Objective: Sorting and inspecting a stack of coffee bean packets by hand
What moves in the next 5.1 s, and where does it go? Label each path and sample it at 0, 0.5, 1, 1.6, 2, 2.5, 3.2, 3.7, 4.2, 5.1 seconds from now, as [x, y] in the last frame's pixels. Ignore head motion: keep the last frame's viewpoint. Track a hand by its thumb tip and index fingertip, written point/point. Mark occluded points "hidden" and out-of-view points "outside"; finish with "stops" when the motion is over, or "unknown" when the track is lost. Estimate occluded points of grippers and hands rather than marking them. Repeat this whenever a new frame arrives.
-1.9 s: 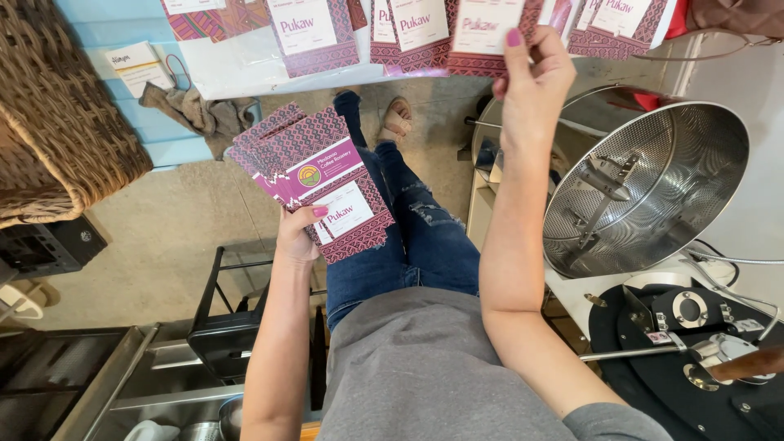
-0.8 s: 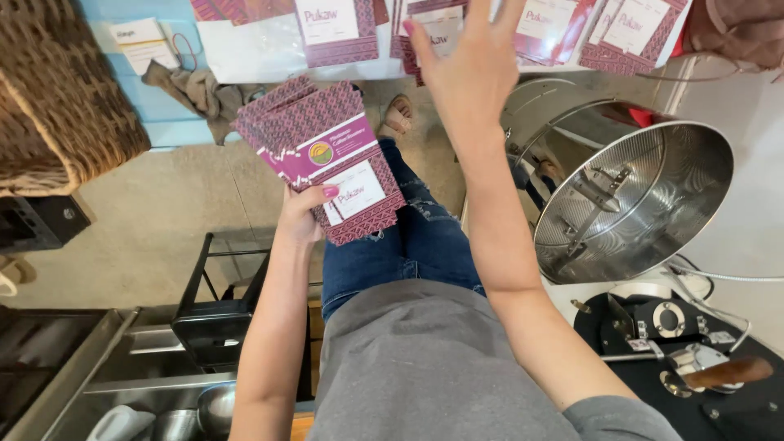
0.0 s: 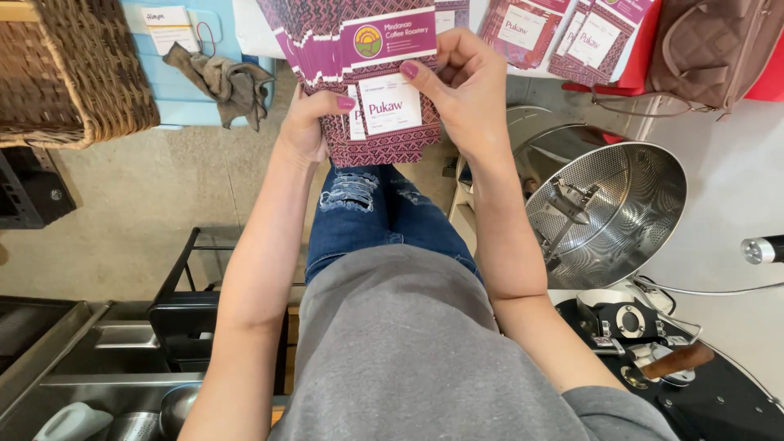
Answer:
fanned stack of purple coffee packets: [355, 67] [384, 84] [410, 63] outside outside outside outside outside outside [409, 48]
left hand: [355, 103]/[357, 68] [378, 98]/[376, 59] [413, 76]/[394, 22] outside outside outside outside outside outside [418, 87]/[406, 46]
right hand: [407, 66]/[421, 63] [443, 60]/[452, 57] [494, 29]/[505, 25] outside outside outside outside outside outside [448, 72]/[458, 56]

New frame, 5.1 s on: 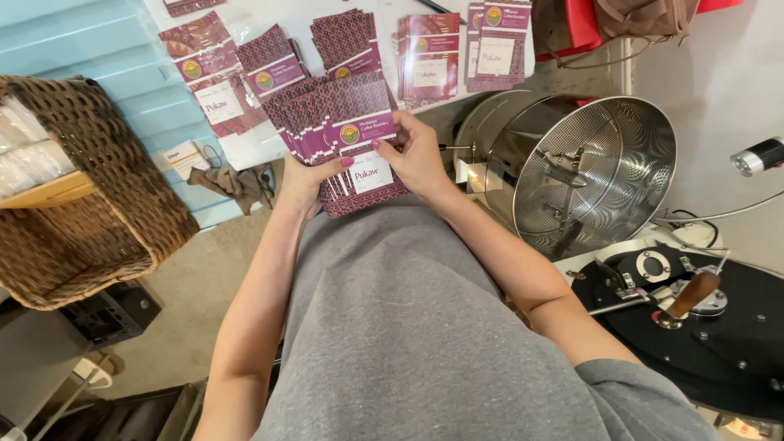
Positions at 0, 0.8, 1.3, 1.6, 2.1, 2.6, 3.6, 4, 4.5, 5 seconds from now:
fanned stack of purple coffee packets: [337, 137] [322, 181] [277, 192] [201, 200] [141, 197] [153, 181] [208, 171] [237, 177] [215, 167] [219, 149]
bunch of red coffee packets: [429, 56] [424, 49] [422, 50] [373, 48] [204, 96] [219, 104] [221, 121] stops
purple Pukaw coffee packet: [274, 66] [274, 66] [274, 66] [274, 66] [274, 66] [274, 66] [262, 89] [264, 100] [264, 100] hidden
purple Pukaw coffee packet: [365, 141] [339, 176] [299, 188] [220, 197] [160, 193] [173, 177] [234, 170] [256, 170] [233, 157] [248, 140]
left hand: [353, 162]/[337, 133] [338, 198]/[320, 177] [292, 210]/[277, 189] [212, 220]/[199, 201] [149, 215]/[139, 196] [162, 198]/[155, 178] [221, 191]/[210, 165] [249, 193]/[234, 171] [228, 182]/[214, 162] [244, 168]/[231, 136]
right hand: [371, 142]/[374, 129] [399, 81]/[456, 29] [418, 74]/[436, 40] [371, 75]/[377, 41] [219, 121]/[219, 100] [241, 120]/[244, 93] [306, 127]/[302, 127] [324, 97]/[316, 96] unknown

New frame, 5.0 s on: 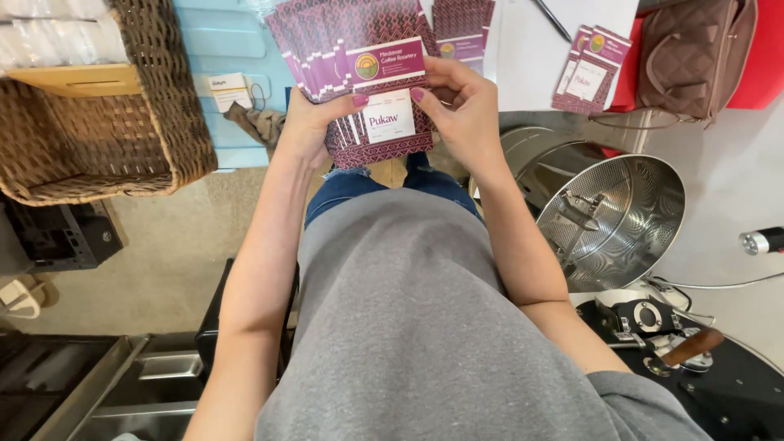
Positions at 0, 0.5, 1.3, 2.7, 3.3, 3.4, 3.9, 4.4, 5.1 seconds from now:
fanned stack of purple coffee packets: [355, 76] [426, 94] [432, 105] [478, 116] [484, 113] [483, 113] [476, 109] stops
purple Pukaw coffee packet: [388, 76] [458, 91] [512, 91] hidden hidden hidden hidden hidden hidden
purple Pukaw coffee packet: hidden hidden [459, 106] [540, 102] [547, 100] [548, 100] [547, 100] [551, 100] [557, 99]
left hand: [369, 104]/[357, 70] [433, 114]/[414, 76] [447, 132]/[431, 102] [479, 123]/[454, 94] [490, 121]/[463, 89] [491, 121]/[466, 88] [493, 119]/[473, 87] stops
right hand: [410, 90]/[413, 62] [483, 112]/[493, 98] [530, 97]/[534, 98] [547, 107]/[570, 82] [556, 108]/[590, 78] [557, 108]/[588, 80] [543, 112]/[572, 78] [545, 112]/[580, 79] [551, 110]/[586, 78]

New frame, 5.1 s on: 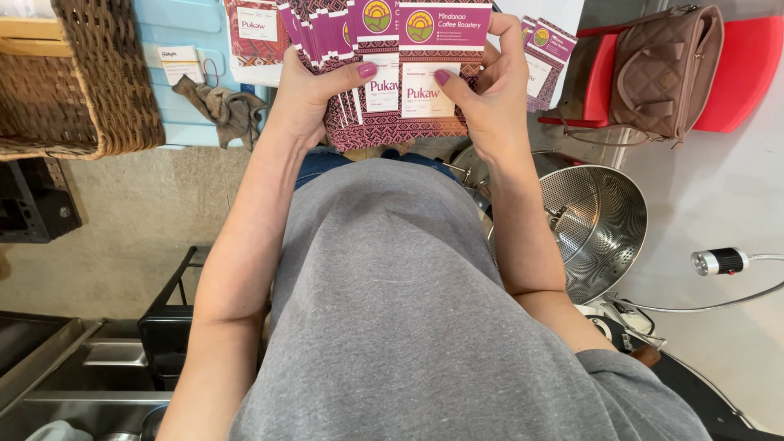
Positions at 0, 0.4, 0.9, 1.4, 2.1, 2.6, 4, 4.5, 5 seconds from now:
fanned stack of purple coffee packets: [355, 59] [350, 53] [330, 86] [356, 84] [392, 91] [402, 92] [407, 86] [394, 87] [396, 88]
purple Pukaw coffee packet: [441, 56] [449, 51] [467, 63] [462, 54] [483, 45] [483, 45] [483, 45] hidden hidden
small bunch of purple coffee packets: hidden hidden hidden hidden [438, 81] [447, 82] [447, 76] [469, 79] [468, 82]
left hand: [376, 72]/[362, 38] [369, 71]/[354, 41] [343, 104]/[330, 82] [370, 106]/[357, 84] [397, 101]/[383, 80] [408, 100]/[393, 76] [408, 89]/[395, 67] [398, 87]/[384, 69] [401, 92]/[388, 71]
right hand: [434, 69]/[469, 34] [447, 62]/[475, 38] [469, 73]/[487, 56] [464, 61]/[483, 42] [451, 77]/[449, 69] [458, 77]/[457, 64] [455, 76]/[456, 61] [474, 66]/[480, 52] [466, 80]/[472, 60]

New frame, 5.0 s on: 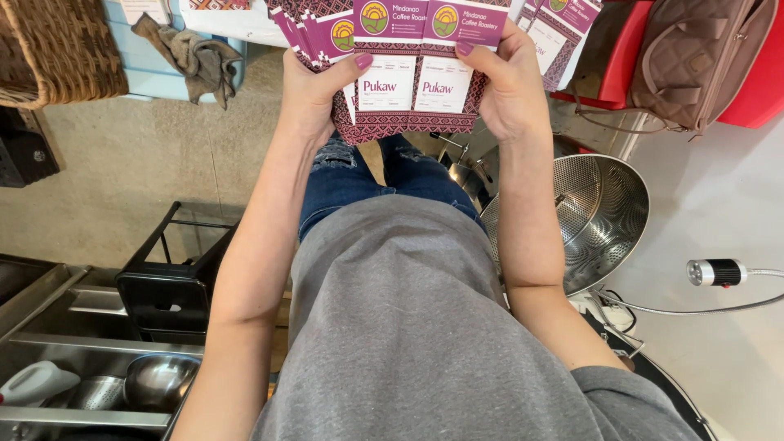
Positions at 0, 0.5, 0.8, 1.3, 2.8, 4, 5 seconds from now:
fanned stack of purple coffee packets: [368, 55] [361, 61] [350, 67] [357, 65] [349, 53] [362, 66] [366, 63]
small bunch of purple coffee packets: [456, 54] [445, 61] [439, 65] [448, 60] [456, 26] [466, 21] [466, 21]
left hand: [371, 61]/[358, 32] [377, 64]/[365, 36] [366, 75]/[359, 51] [352, 81]/[378, 55] [347, 78]/[346, 52] [363, 87]/[367, 55] [370, 85]/[360, 48]
right hand: [454, 51]/[463, 26] [436, 60]/[447, 34] [445, 57]/[453, 33] [448, 53]/[455, 31] [460, 13]/outside [423, 57]/[422, 43] [428, 61]/[427, 51]

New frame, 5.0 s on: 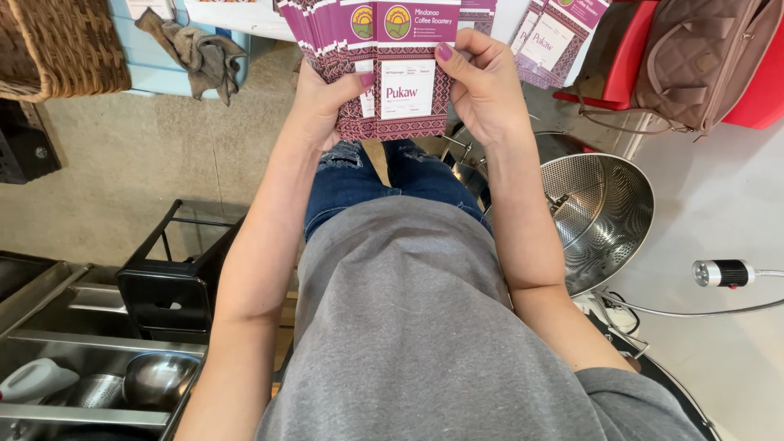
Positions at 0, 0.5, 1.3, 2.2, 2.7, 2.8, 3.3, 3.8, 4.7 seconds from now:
fanned stack of purple coffee packets: [374, 55] [370, 49] [381, 49] [379, 64] [381, 60] [382, 59] [382, 55] [383, 49] [391, 48]
right hand: [436, 53]/[436, 43] [433, 49]/[431, 39] [464, 34]/[467, 25] [454, 49]/[457, 43] [458, 45]/[459, 39] [458, 44]/[458, 39] [458, 40]/[459, 36] [458, 35]/[459, 29] [438, 42]/[451, 21]

